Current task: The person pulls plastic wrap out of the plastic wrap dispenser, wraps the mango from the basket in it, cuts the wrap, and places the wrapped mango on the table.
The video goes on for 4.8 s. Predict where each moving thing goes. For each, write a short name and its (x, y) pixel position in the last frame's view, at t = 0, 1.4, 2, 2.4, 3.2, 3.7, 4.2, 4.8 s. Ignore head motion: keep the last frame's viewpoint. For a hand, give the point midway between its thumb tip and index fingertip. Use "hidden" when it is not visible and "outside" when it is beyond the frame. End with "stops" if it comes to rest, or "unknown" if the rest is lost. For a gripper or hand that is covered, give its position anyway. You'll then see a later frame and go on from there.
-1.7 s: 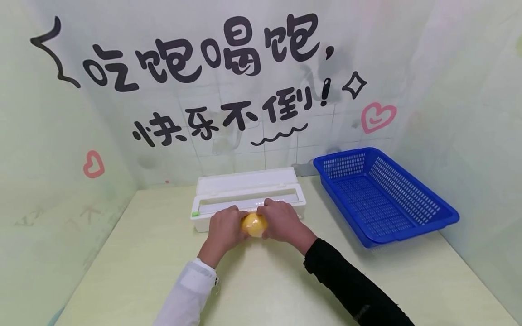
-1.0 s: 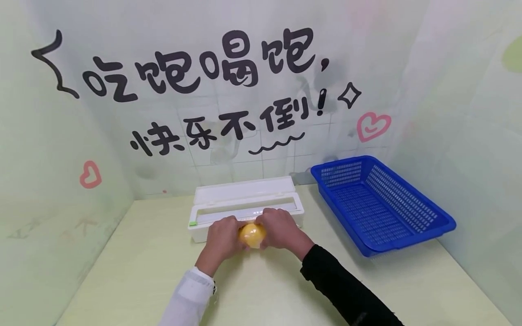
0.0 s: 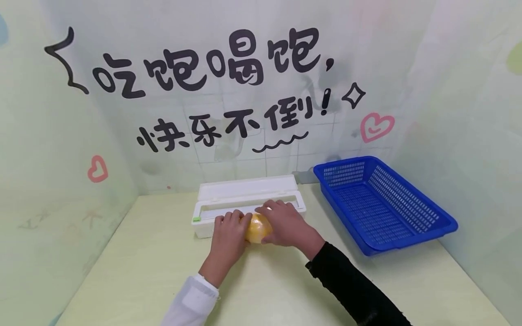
right hand: (252, 226) (255, 230) (255, 231) (256, 233) (257, 236) (257, 236) (258, 238) (254, 230)

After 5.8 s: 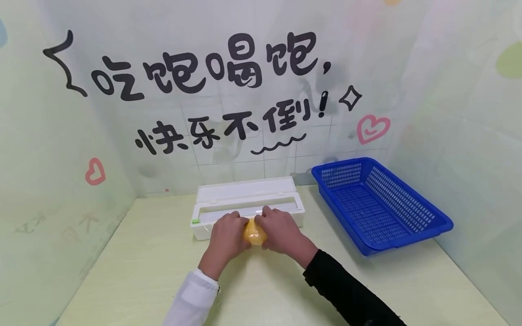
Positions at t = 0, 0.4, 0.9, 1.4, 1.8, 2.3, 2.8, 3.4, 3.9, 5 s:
right hand: (253, 235) (254, 236) (254, 237) (254, 237) (253, 238) (254, 239) (252, 234) (250, 223) (249, 227) (250, 230)

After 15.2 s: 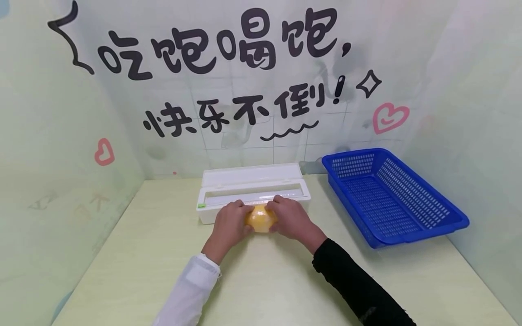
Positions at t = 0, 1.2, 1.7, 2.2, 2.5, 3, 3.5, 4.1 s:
yellow mango in plastic wrap: (261, 218) (241, 220) stops
left hand: (246, 219) (207, 204) (205, 208) stops
right hand: (262, 221) (251, 220) (201, 203) (197, 207) (197, 208) (202, 207) (204, 206) (212, 206)

